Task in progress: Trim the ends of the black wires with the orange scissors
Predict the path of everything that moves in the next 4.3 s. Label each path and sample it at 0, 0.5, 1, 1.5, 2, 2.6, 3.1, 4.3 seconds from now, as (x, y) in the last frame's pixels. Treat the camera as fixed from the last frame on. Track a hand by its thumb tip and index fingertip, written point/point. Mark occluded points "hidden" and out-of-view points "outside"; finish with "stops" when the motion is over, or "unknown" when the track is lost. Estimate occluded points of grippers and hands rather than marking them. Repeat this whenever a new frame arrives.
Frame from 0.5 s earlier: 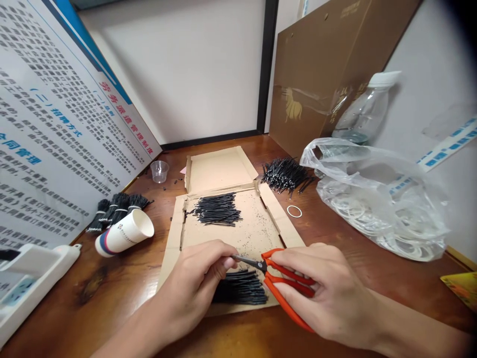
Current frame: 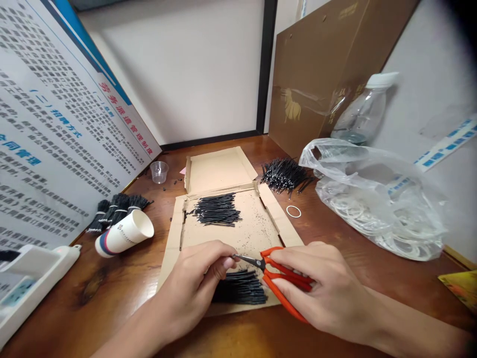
short black wire: (229, 259) (228, 260) (229, 259) (229, 257) (228, 258) (228, 257) (230, 257) (221, 250)
left hand: (229, 258)/(238, 269) (230, 261)/(238, 272) (229, 258)/(237, 269) (229, 258)/(237, 269) (229, 258)/(238, 268) (228, 258)/(238, 267) (228, 257)/(237, 268) (215, 243)/(219, 249)
right hand: (277, 271)/(265, 267) (281, 274)/(267, 270) (280, 270)/(268, 264) (278, 272)/(268, 273) (276, 271)/(266, 269) (275, 271)/(265, 271) (277, 270)/(264, 264) (270, 264)/(263, 263)

